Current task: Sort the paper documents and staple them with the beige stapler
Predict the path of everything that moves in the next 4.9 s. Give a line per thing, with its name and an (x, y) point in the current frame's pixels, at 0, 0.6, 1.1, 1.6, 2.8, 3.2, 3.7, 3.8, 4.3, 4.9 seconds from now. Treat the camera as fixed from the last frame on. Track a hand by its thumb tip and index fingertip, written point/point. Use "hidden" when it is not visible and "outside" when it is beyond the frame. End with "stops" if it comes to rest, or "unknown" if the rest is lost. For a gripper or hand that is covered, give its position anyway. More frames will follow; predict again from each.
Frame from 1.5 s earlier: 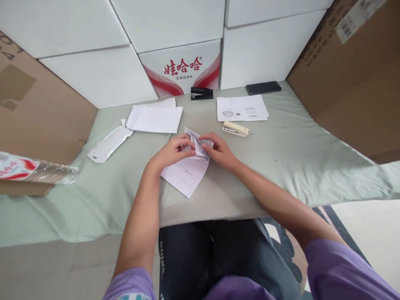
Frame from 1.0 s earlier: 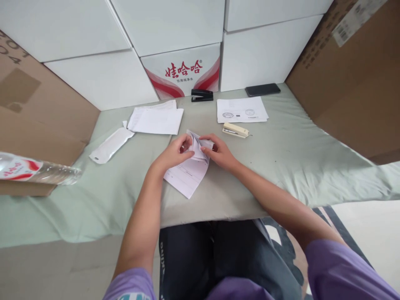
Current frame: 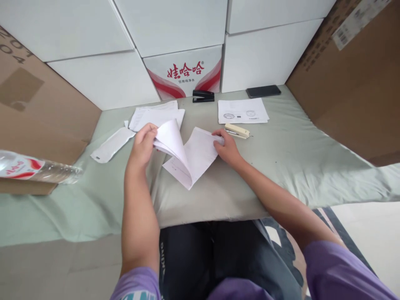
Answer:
bundle of paper documents: (186, 155) (172, 143) (175, 152) (172, 147) (155, 159) (160, 181) (201, 238) (199, 228) (224, 212) (222, 206)
left hand: (158, 131)/(156, 135) (122, 157)/(123, 146) (137, 171)/(133, 168) (148, 158)/(149, 151) (140, 180)/(140, 173) (149, 199)/(127, 179) (179, 291)/(182, 249) outside/(184, 253) (205, 191)/(189, 172) (209, 180)/(192, 176)
right hand: (216, 143)/(212, 136) (226, 137)/(220, 131) (192, 167)/(185, 156) (191, 166)/(186, 153) (189, 189)/(184, 186) (191, 199)/(195, 202) (202, 178)/(213, 187) (203, 169)/(213, 178) (191, 165)/(199, 175) (203, 162)/(204, 168)

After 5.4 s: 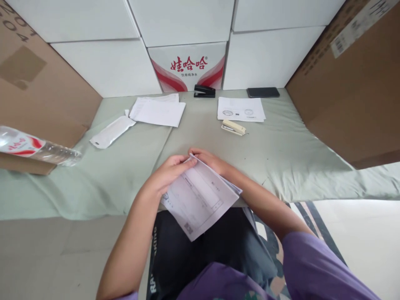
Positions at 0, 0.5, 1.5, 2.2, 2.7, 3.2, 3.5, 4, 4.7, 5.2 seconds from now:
beige stapler: (233, 127) (233, 127) (233, 127) (219, 123) (217, 122) (229, 123) (228, 122) (226, 126) stops
bundle of paper documents: (200, 197) (200, 196) hidden (197, 202) (197, 201) (200, 200) (206, 206) (196, 222) (200, 203) (170, 188)
right hand: (192, 157)/(195, 162) (191, 159)/(197, 167) (215, 132)/(214, 131) (224, 123)/(222, 128) (221, 123)/(221, 129) (235, 129)/(235, 127) (229, 126)/(234, 122) (196, 184)/(198, 181) (197, 190)/(205, 199) (199, 189)/(202, 194)

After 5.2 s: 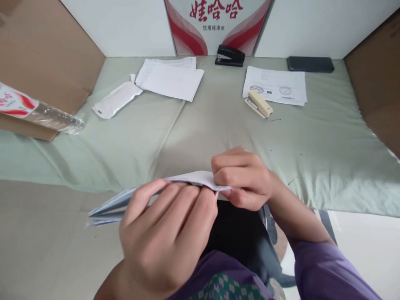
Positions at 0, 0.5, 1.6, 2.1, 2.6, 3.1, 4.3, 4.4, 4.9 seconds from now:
bundle of paper documents: (181, 182) (183, 166) (201, 197) (205, 196) (207, 201) (226, 227) (236, 245) (232, 234) (216, 200)
left hand: (206, 196)/(212, 202) (202, 191)/(204, 205) (180, 224)/(200, 222) (189, 219)/(203, 220) (197, 192)/(197, 206) (186, 185)/(190, 205) (189, 188)/(189, 198) (190, 182)/(190, 193) (191, 161)/(188, 174)
right hand: (223, 190)/(222, 193) (216, 196)/(207, 187) (219, 224)/(235, 225) (221, 203)/(229, 211) (210, 208)/(208, 197) (217, 203)/(212, 210) (210, 194)/(210, 203) (211, 187)/(210, 196) (255, 100)/(262, 99)

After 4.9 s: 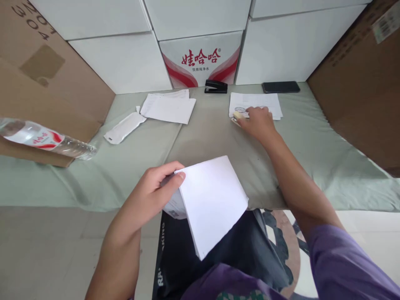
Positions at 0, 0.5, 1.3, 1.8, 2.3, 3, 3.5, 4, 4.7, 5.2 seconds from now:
beige stapler: (238, 118) (233, 130) (235, 195) (231, 202) (229, 197) (225, 191) (249, 169) (238, 174) (223, 152) (220, 152)
bundle of paper documents: (208, 203) (210, 201) (200, 206) (197, 209) (202, 214) (205, 225) (210, 218) stops
left hand: (186, 173)/(185, 184) (193, 167)/(200, 174) (199, 178)/(201, 185) (200, 178)/(202, 187) (203, 181)/(204, 190) (211, 188)/(213, 201) (208, 185)/(207, 198) (204, 180)/(207, 192) (207, 179)/(213, 183) (209, 178)/(210, 188)
right hand: (238, 120)/(244, 118) (224, 137)/(224, 126) (229, 228)/(224, 205) (226, 224)/(227, 214) unknown

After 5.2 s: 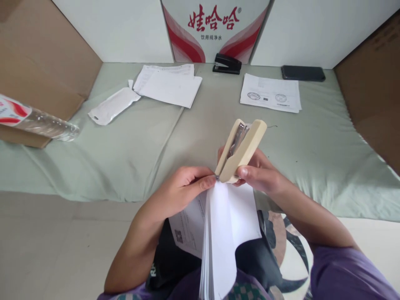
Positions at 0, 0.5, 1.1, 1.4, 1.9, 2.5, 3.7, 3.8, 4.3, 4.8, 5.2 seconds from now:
beige stapler: (241, 151) (235, 152) (225, 155) (237, 138) (252, 116) (268, 115) stops
bundle of paper documents: (219, 227) (219, 231) (219, 229) (219, 224) (218, 238) (219, 237) (227, 222) (228, 223) (233, 218) (239, 222) (247, 224)
left hand: (217, 180)/(217, 190) (220, 181)/(218, 191) (222, 182)/(228, 187) (221, 179)/(214, 192) (219, 187)/(208, 202) (211, 184)/(203, 197) (214, 172)/(208, 188) (220, 176)/(211, 191) (222, 169)/(214, 182) (222, 170)/(213, 185) (226, 169)/(216, 185)
right hand: (240, 174)/(228, 168) (239, 171)/(229, 170) (232, 159)/(226, 170) (239, 143)/(228, 146) (254, 118)/(249, 121) (241, 136)/(233, 142) (237, 166)/(234, 167) (234, 173)/(242, 181) (227, 168)/(245, 179) (225, 166)/(240, 179) (236, 162)/(225, 168)

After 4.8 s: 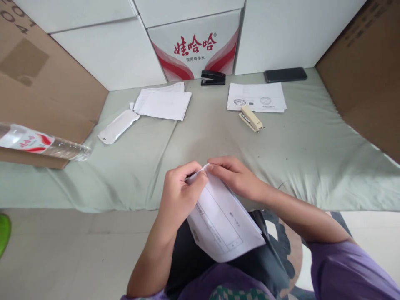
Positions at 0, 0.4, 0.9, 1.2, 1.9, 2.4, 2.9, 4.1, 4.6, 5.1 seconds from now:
bundle of paper documents: (220, 217) (225, 218) (235, 244) (239, 243) (261, 176) (250, 168) (230, 171) (172, 156) stops
printed invoice sheet with QR code: hidden hidden hidden hidden (185, 231) (125, 144) (165, 163) (78, 169) stops
left hand: (205, 172)/(198, 186) (206, 171)/(200, 186) (214, 182)/(207, 199) (213, 189)/(208, 204) (159, 172)/(158, 176) (105, 161)/(108, 156) (151, 182)/(145, 185) (133, 159)/(142, 158) (123, 154)/(134, 150) (139, 154)/(147, 156)
right hand: (205, 168)/(221, 179) (210, 164)/(206, 170) (210, 178)/(222, 187) (212, 182)/(221, 191) (247, 114)/(245, 137) (251, 103)/(245, 127) (237, 105)/(234, 129) (190, 131)/(191, 139) (190, 129)/(193, 137) (192, 128)/(197, 138)

